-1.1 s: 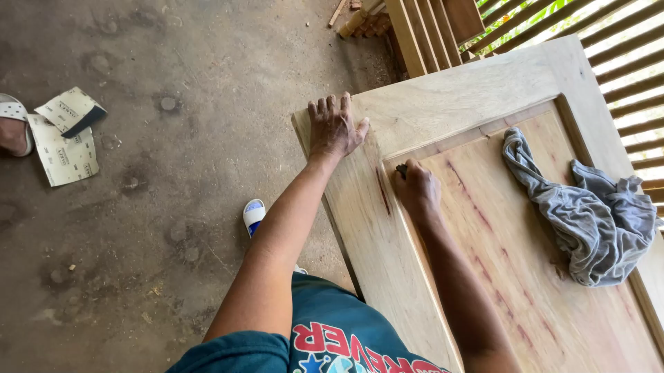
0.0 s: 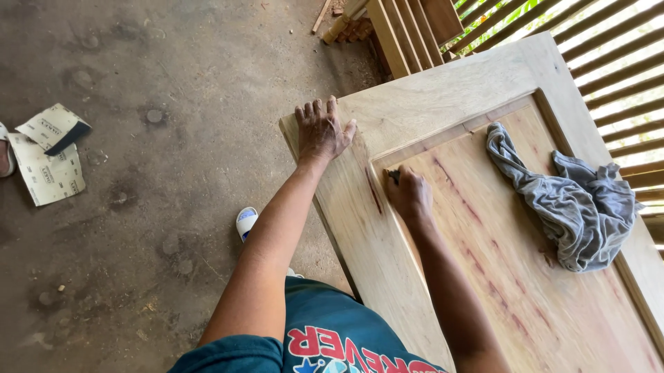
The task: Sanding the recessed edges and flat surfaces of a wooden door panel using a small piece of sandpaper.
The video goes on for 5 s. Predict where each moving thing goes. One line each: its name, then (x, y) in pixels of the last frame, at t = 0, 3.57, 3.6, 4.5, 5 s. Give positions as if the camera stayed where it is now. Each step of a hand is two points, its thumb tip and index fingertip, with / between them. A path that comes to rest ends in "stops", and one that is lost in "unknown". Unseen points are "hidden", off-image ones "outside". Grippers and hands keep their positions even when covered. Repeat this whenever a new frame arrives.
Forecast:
small dark folded sandpaper: (394, 175) (439, 290) (442, 305) outside outside
left hand: (352, 124)/(330, 100) (366, 121)/(346, 103) (364, 126)/(347, 111) (392, 216)/(397, 183) (430, 303)/(426, 263)
right hand: (387, 180)/(398, 179) (434, 296)/(441, 308) (434, 296)/(441, 308) outside outside

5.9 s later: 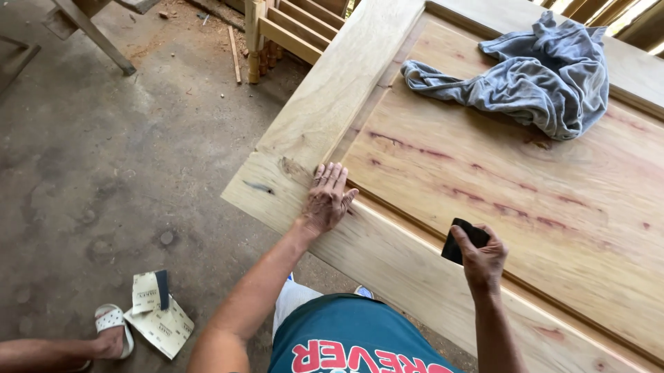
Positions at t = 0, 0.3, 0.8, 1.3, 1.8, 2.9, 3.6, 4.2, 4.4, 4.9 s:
small dark folded sandpaper: (464, 240) (414, 219) (377, 169) (370, 156) (368, 153) (396, 122) (379, 152) (408, 104) (375, 157) (414, 97)
left hand: (360, 191)/(346, 168) (358, 179)/(353, 155) (332, 190)/(344, 168) (304, 133)/(308, 118) (357, 46)/(360, 22) (367, 39)/(366, 11) stops
right hand: (449, 227)/(459, 234) (401, 206)/(410, 212) (364, 156)/(374, 165) (356, 151)/(365, 161) (360, 146)/(369, 161) (389, 122)/(393, 132) (374, 150)/(379, 158) (403, 104)/(402, 113) (372, 155)/(375, 163) (408, 99)/(410, 106)

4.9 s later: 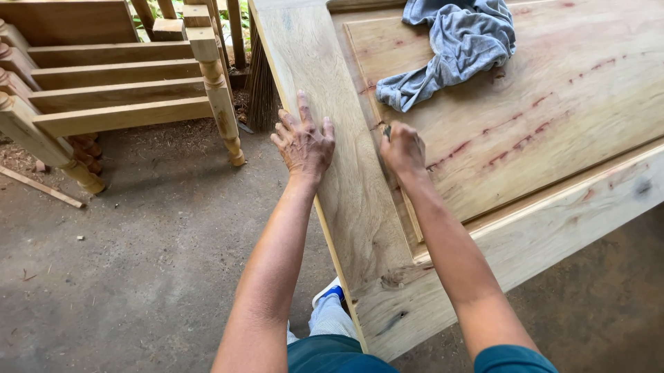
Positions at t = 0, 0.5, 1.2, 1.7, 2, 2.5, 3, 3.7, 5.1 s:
small dark folded sandpaper: (387, 132) (417, 215) (412, 208) (417, 200) (420, 217) (414, 212) (390, 148) (383, 127) (387, 134)
right hand: (385, 137)/(390, 141) (411, 218)/(420, 216) (410, 208)/(413, 209) (413, 199)/(420, 201) (415, 215)/(421, 217) (410, 211)/(415, 212) (385, 154)/(395, 160) (376, 130)/(387, 126) (384, 139)/(388, 134)

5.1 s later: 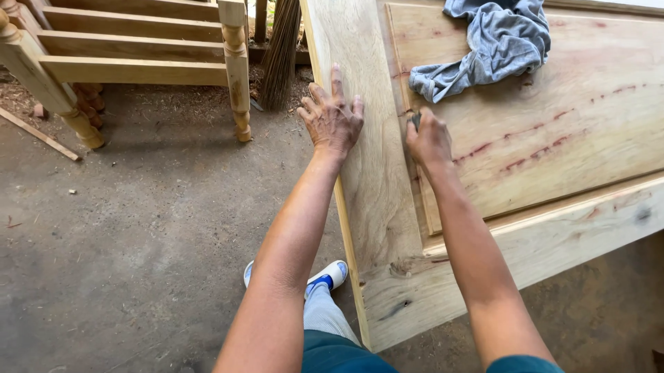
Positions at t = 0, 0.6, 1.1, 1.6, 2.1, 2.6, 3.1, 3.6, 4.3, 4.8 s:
small dark folded sandpaper: (416, 120) (412, 114) (433, 204) (431, 197) (429, 195) (428, 185) (428, 184) (421, 160) (425, 188) (411, 113)
right hand: (413, 125)/(418, 121) (413, 118)/(415, 117) (431, 202)/(436, 208) (429, 194)/(433, 201) (428, 192)/(433, 199) (427, 185)/(430, 185) (425, 186)/(429, 186) (416, 163)/(423, 167) (421, 189)/(425, 187) (406, 115)/(415, 115)

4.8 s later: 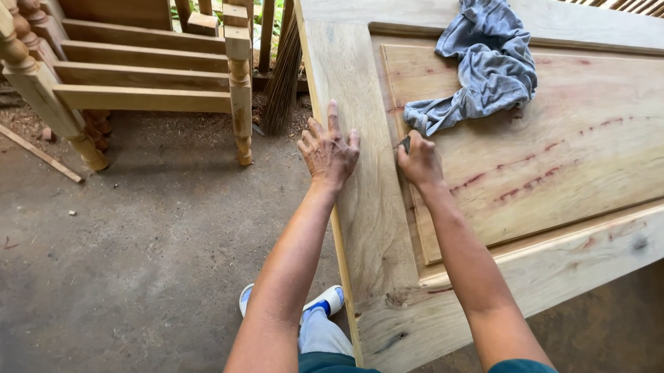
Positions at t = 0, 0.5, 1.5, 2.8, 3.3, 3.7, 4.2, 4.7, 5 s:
small dark folded sandpaper: (405, 144) (421, 178) (411, 142) (436, 115) (432, 155) (409, 141) (397, 104) (406, 144) (396, 101)
crumpled blue-gray cloth: (485, 78) (485, 78) (485, 78) (487, 67) (498, 82) stops
left hand: (354, 133)/(333, 104) (352, 133)/(331, 104) (353, 132)/(332, 102) (353, 139)/(334, 108) (335, 83)/(317, 50) (342, 12)/outside (344, 4)/outside stops
right hand: (400, 146)/(408, 146) (413, 180)/(423, 175) (406, 145)/(414, 143) (425, 95)/(428, 97) (426, 148)/(430, 147) (406, 141)/(413, 141) (395, 105)/(402, 106) (405, 145)/(409, 141) (396, 102)/(399, 100)

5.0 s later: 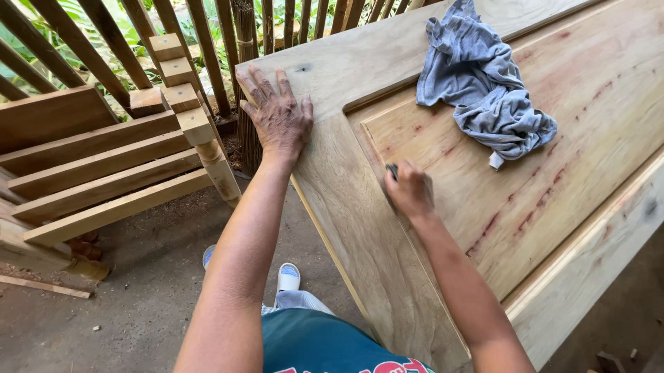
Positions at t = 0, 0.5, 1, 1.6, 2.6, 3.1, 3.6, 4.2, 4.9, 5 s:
small dark folded sandpaper: (392, 171) (398, 174) (371, 127) (367, 119) (416, 211) (404, 197) (365, 119) stops
right hand: (392, 172)/(395, 169) (398, 177)/(402, 174) (367, 132)/(374, 131) (362, 124)/(372, 124) (415, 214)/(420, 207) (407, 199)/(408, 194) (368, 125)/(369, 122) (369, 130)/(373, 128) (367, 127)/(371, 126) (367, 125)/(373, 122)

